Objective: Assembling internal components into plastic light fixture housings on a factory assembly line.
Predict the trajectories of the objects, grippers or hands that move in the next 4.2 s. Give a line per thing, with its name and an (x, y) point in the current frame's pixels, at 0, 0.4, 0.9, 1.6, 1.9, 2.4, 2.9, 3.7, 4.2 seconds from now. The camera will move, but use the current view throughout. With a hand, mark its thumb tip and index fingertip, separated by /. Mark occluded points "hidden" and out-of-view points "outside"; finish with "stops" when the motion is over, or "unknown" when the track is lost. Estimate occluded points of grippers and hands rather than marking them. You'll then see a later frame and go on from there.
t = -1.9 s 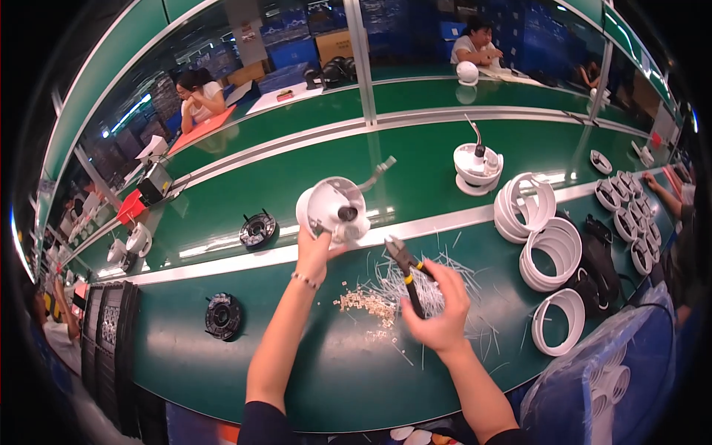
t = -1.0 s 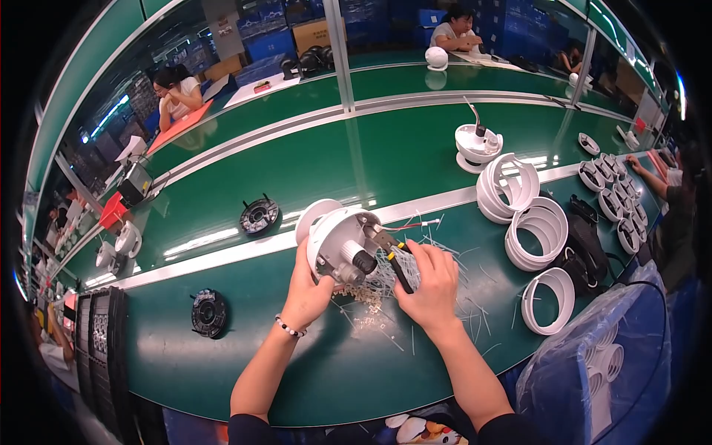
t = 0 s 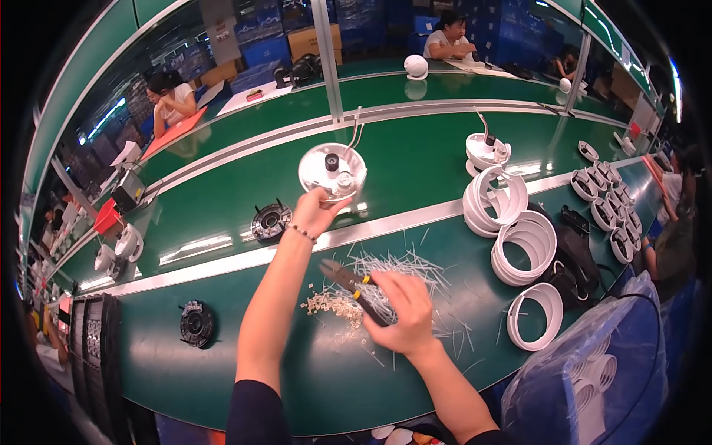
black and yellow cutting pliers: (358, 289) (345, 305) (289, 399) (300, 404) stops
white fixture housing with wires: (332, 172) (407, 178) stops
black disc with circuit board: (270, 221) (270, 221) (283, 226) (233, 308) (228, 312) (235, 307) (215, 310) (207, 307) (192, 311)
white plastic ring cover: (536, 316) (536, 316) (536, 316) (536, 316) (540, 311) (535, 304) (400, 370) (326, 378) (310, 351)
left hand: (328, 195)/(335, 185) (333, 174)/(338, 183) (274, 223)/(267, 207) (225, 298)/(223, 289) (228, 296)/(225, 286) (232, 298)/(226, 287) (221, 301)/(214, 288) (243, 303)/(225, 295) (240, 316)/(213, 301)
right hand: (373, 307)/(378, 274) (365, 325)/(360, 292) (320, 395)/(297, 382) (337, 400)/(336, 382) (507, 316)/(523, 305) (511, 312)/(513, 313) (364, 403)/(368, 401) (328, 416)/(311, 344) (305, 386)/(312, 301)

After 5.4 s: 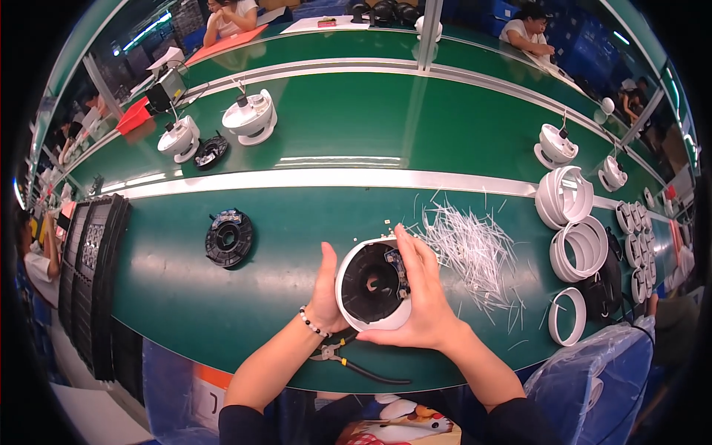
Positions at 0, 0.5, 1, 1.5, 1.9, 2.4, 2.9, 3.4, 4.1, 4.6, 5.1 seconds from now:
black and yellow cutting pliers: (347, 357) (347, 357) (347, 357) (347, 357) (347, 357) (347, 357) (347, 357) (347, 357) (353, 342) (358, 331) (439, 211)
white fixture housing with wires: (250, 118) (250, 118) (250, 118) (250, 118) (250, 118) (250, 118) (250, 118) (250, 118) (384, 101) (406, 72) (461, 180)
black disc with circuit board: (373, 283) (376, 287) (361, 268) (364, 271) (365, 269) (362, 255) (395, 276) (376, 207) (483, 119) stops
white plastic ring cover: (375, 286) (378, 288) (362, 266) (367, 269) (367, 267) (363, 255) (395, 280) (376, 210) (483, 120) stops
left hand: (319, 238)/(391, 243) (339, 247)/(388, 254) (324, 244)/(368, 232) (329, 233)/(371, 240) (330, 233)/(373, 241) (317, 237)/(349, 216) (366, 259)/(374, 246) (329, 184)/(346, 188) (390, 103)/(387, 125) (370, 111)/(370, 91) (354, 215)/(356, 151)
right hand: (365, 333)/(404, 234) (373, 336)/(395, 238) (362, 319)/(383, 247) (385, 302)/(392, 289) (387, 297)/(393, 280) (437, 248)/(428, 225) (418, 248)/(418, 256) (376, 315)/(387, 284) (373, 365)/(355, 326) (397, 326)/(390, 302) (443, 232)/(470, 210)

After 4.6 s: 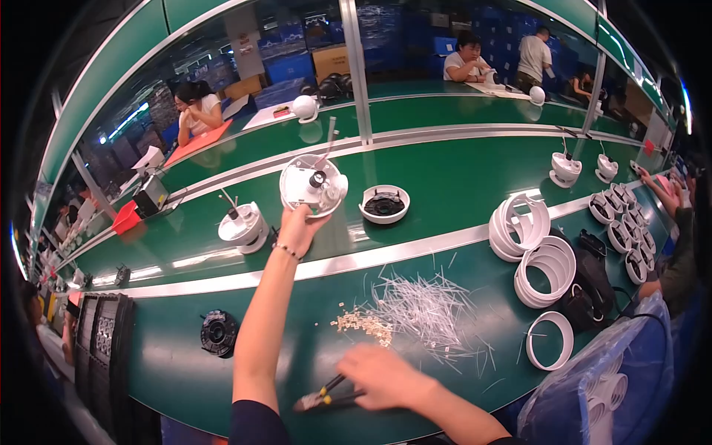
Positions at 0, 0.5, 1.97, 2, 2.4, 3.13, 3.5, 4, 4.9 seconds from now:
black and yellow cutting pliers: (329, 396) (375, 291) (386, 293) (385, 294) (386, 297) (402, 292) (390, 297) (423, 274) (410, 276)
white fixture housing with wires: (311, 186) (296, 303) (220, 238) (225, 238) (311, 223) stops
white fixture housing with wires: (243, 227) (243, 227) (243, 227) (243, 227) (243, 227) (243, 227) (243, 227) (368, 216) (361, 271)
black disc with circuit board: (348, 228) (348, 228) (348, 228) (348, 228) (348, 228) (290, 287) (258, 313) stops
left hand: (314, 210)/(313, 190) (307, 306)/(300, 254) (224, 236)/(227, 232) (227, 236)/(229, 232) (323, 239)/(310, 225) (295, 296)/(297, 294) (349, 226)/(339, 241) (361, 243)/(361, 217) (342, 305)/(346, 252)
right hand: (365, 389)/(352, 371) (387, 306)/(404, 282) (388, 311)/(404, 290) (387, 312)/(402, 291) (387, 313)/(402, 291) (395, 311)/(411, 287) (385, 317)/(401, 293) (418, 295)/(439, 272) (416, 298)/(434, 271)

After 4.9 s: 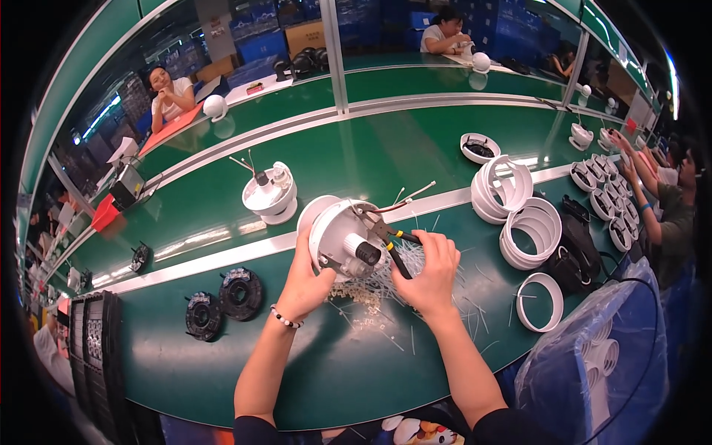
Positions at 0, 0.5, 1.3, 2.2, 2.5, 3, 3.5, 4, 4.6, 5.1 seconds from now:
black and yellow cutting pliers: (393, 240) (393, 245) (388, 246) (324, 327) (309, 390) (302, 387) stops
white fixture housing with wires: (343, 236) (342, 239) (207, 211) (230, 203) stops
black disc with circuit board: (240, 294) (240, 294) (240, 294) (244, 294) (251, 310) (268, 327) (269, 333) (259, 312) (256, 300) (279, 307)
white plastic ring cover: (540, 303) (540, 303) (540, 303) (540, 303) (540, 303) (540, 303) (539, 304) (332, 377) (299, 370) (296, 307)
left hand: (324, 275)/(325, 220) (328, 271)/(319, 223) (207, 223)/(211, 209) (254, 269)/(236, 252) (260, 287)/(242, 274) (246, 308)/(240, 290) (262, 320)/(247, 294) (247, 307)/(242, 295) (245, 305)/(238, 290) (288, 329)/(263, 291)
right hand: (400, 263)/(416, 234) (401, 266)/(411, 244) (396, 267)/(407, 245) (347, 340)/(336, 304) (335, 392)/(311, 368) (330, 392)/(315, 362) (522, 323)/(529, 319) (327, 410)/(335, 405) (308, 404)/(287, 345) (289, 341)/(324, 270)

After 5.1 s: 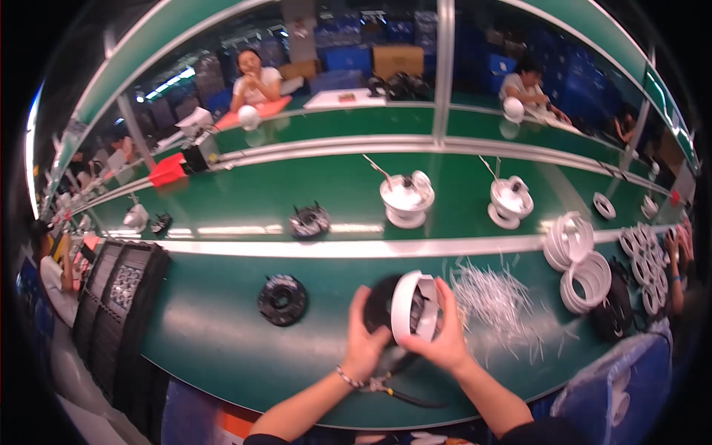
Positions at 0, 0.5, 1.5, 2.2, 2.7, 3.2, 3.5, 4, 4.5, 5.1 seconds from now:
black disc with circuit board: (389, 308) (391, 332) (389, 331) (386, 322) (404, 318) (341, 225) (321, 215) (374, 214) stops
white plastic ring cover: (415, 309) (402, 328) (391, 330) (386, 322) (403, 317) (339, 226) (320, 216) (374, 214) stops
black disc with circuit board: (310, 221) (310, 221) (310, 221) (310, 221) (310, 221) (310, 221) (310, 221) (430, 215) (411, 239) (347, 284)
white plastic ring cover: hidden (584, 282) (584, 282) (584, 282) (584, 282) (584, 282) (583, 283) (583, 276) (415, 360) (393, 361)
left hand: (392, 330)/(371, 291) (369, 309)/(398, 310) (353, 317)/(393, 313) (350, 307)/(368, 295) (350, 305)/(368, 295) (295, 220)/(309, 218) (283, 215)/(287, 215) (394, 215)/(388, 204) (374, 248)/(366, 236) (340, 297)/(322, 280)
right hand: (403, 340)/(443, 281) (394, 369)/(427, 292) (379, 376)/(407, 301) (373, 366)/(396, 306) (383, 366)/(409, 295) (564, 304)/(577, 288) (567, 303)/(570, 297) (570, 290)/(573, 291) (396, 400)/(404, 395) (398, 396)/(389, 331)

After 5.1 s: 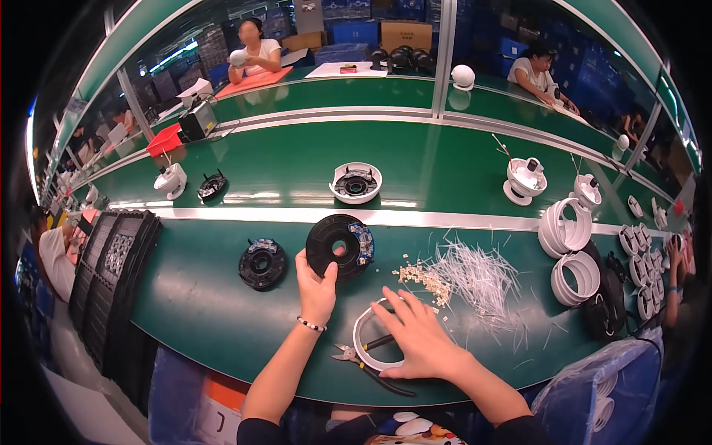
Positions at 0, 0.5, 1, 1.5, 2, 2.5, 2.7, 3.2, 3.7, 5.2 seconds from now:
black disc with circuit board: (339, 247) (390, 284) (372, 304) (370, 311) (371, 305) (362, 294) (360, 292) (361, 300) (355, 303) (392, 166)
white plastic ring cover: (384, 334) (403, 280) (385, 296) (371, 300) (370, 296) (359, 284) (358, 282) (361, 285) (357, 296) (392, 166)
black disc with circuit board: (212, 186) (212, 186) (212, 186) (212, 186) (212, 186) (212, 186) (212, 186) (212, 186) (212, 186) (303, 186)
white plastic ring cover: (575, 278) (575, 278) (575, 278) (575, 278) (575, 278) (575, 278) (575, 278) (575, 278) (575, 278) (478, 277)
left hand: (335, 263)/(317, 245) (376, 308)/(375, 266) (345, 268)/(384, 270) (328, 265)/(383, 273) (346, 287)/(381, 277) (332, 282)/(369, 263) (316, 267)/(361, 263) (326, 268)/(380, 273) (328, 272)/(370, 278) (301, 177)/(290, 168)
right hand: (386, 371)/(382, 301) (377, 319)/(437, 248) (367, 339)/(413, 260) (366, 346)/(391, 263) (365, 344)/(393, 258) (356, 335)/(388, 259) (365, 330)/(363, 301) (364, 329)/(372, 312) (386, 312)/(386, 279) (474, 319)/(475, 313)

